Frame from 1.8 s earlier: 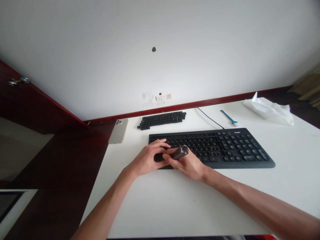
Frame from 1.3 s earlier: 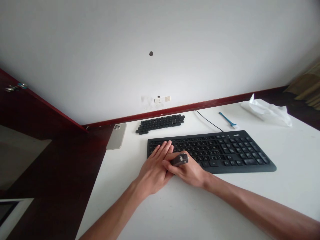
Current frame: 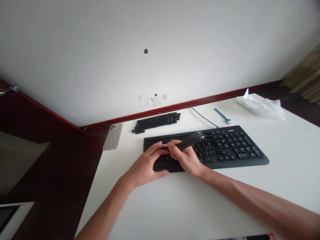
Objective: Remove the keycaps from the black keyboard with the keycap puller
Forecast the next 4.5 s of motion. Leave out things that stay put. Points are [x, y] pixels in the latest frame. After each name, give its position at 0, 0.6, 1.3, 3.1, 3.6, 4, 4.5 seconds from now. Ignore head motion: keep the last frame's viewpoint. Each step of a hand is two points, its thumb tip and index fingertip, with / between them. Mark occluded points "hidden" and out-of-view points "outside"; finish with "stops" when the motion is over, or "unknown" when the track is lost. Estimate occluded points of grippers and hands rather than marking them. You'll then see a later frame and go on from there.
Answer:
dark keycap puller with wire loop: [188, 142] [184, 147] [177, 153] hidden [182, 144] [190, 135] [187, 137]
left hand: [167, 170]/[170, 154] [162, 164]/[165, 163] [163, 167]/[161, 164] [172, 164]/[169, 145] [170, 163]/[171, 146] [165, 170]/[165, 160] [148, 131]/[145, 127]
right hand: [169, 142]/[174, 156] [167, 148]/[175, 161] [164, 158]/[171, 165] unknown

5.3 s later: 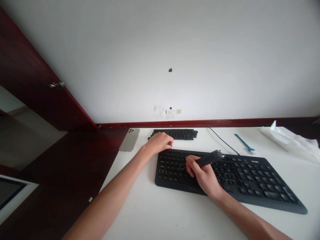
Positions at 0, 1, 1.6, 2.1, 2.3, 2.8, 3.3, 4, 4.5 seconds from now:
small black keycap: hidden [169, 145] [169, 145] [169, 145] [169, 145] [169, 145] [169, 145] [164, 141] [160, 138]
left hand: [170, 147]/[170, 148] [161, 138]/[162, 137] [162, 138]/[163, 140] [165, 139]/[164, 137] [165, 140]/[165, 136] [163, 139]/[165, 136] [169, 140]/[167, 141] [166, 142]/[165, 144] [161, 141]/[162, 142]

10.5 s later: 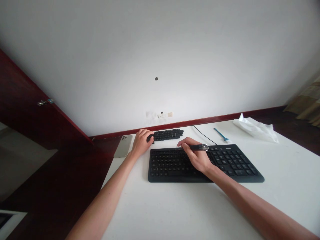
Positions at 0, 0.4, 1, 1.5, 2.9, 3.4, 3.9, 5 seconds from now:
dark keycap puller with wire loop: [197, 147] [200, 134] [192, 140] [210, 148] [199, 157] [198, 159] [203, 157] [202, 155]
left hand: [153, 137]/[155, 134] [165, 143]/[167, 142] [187, 177]/[189, 173] [186, 174]/[188, 174] [189, 175]/[194, 165] [190, 176]/[194, 163] [191, 177]/[192, 165] [193, 177]/[193, 163]
right hand: [184, 143]/[179, 147] [190, 137]/[189, 138] [183, 143]/[183, 147] [195, 146]/[206, 159] [184, 156]/[192, 168] [185, 157]/[192, 170] [188, 153]/[198, 166] [186, 155]/[195, 167]

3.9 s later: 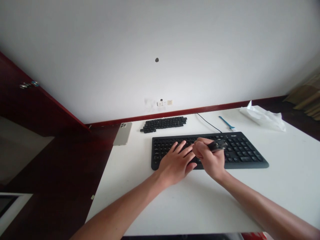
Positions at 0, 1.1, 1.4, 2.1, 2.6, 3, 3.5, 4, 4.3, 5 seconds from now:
dark keycap puller with wire loop: [214, 146] [211, 144] [218, 143] [220, 131] [213, 135] [217, 128] [200, 158] [192, 169] [192, 168] [193, 165]
left hand: [197, 165]/[197, 153] [198, 165]/[198, 151] [195, 163]/[198, 152] [185, 162]/[184, 160] [185, 162]/[186, 160] [189, 165]/[190, 161] [184, 177]/[188, 157] [179, 184]/[187, 146] [179, 182]/[187, 146] [177, 179]/[188, 150]
right hand: [198, 141]/[208, 155] [193, 144]/[203, 156] [196, 144]/[207, 156] [207, 129]/[216, 139] [201, 134]/[214, 142] [204, 132]/[214, 140] [193, 164]/[194, 163] [194, 169]/[184, 168] [192, 168]/[186, 169] [190, 169]/[186, 167]

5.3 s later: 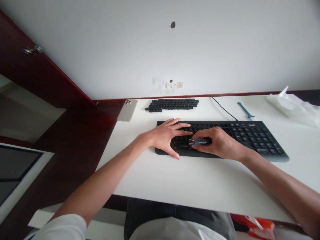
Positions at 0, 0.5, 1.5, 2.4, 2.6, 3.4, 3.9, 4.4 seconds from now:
dark keycap puller with wire loop: [201, 141] [199, 143] [217, 116] [249, 113] [228, 123] [256, 111] [214, 124] [211, 129]
long black spacebar keycap: hidden hidden [202, 122] [213, 127] [213, 127] [213, 127] [207, 124] [193, 129]
left hand: [178, 160]/[193, 135] [179, 160]/[193, 135] [179, 157]/[182, 145] [184, 157]/[185, 149] [182, 157]/[180, 150] [183, 155]/[182, 149] [187, 147]/[187, 140] [187, 135]/[186, 128]
right hand: [194, 148]/[191, 145] [193, 149]/[191, 143] [206, 122]/[209, 123] [229, 113]/[237, 131] [215, 120]/[221, 139] [232, 104]/[240, 121] [209, 126]/[209, 125] [199, 137]/[197, 134]

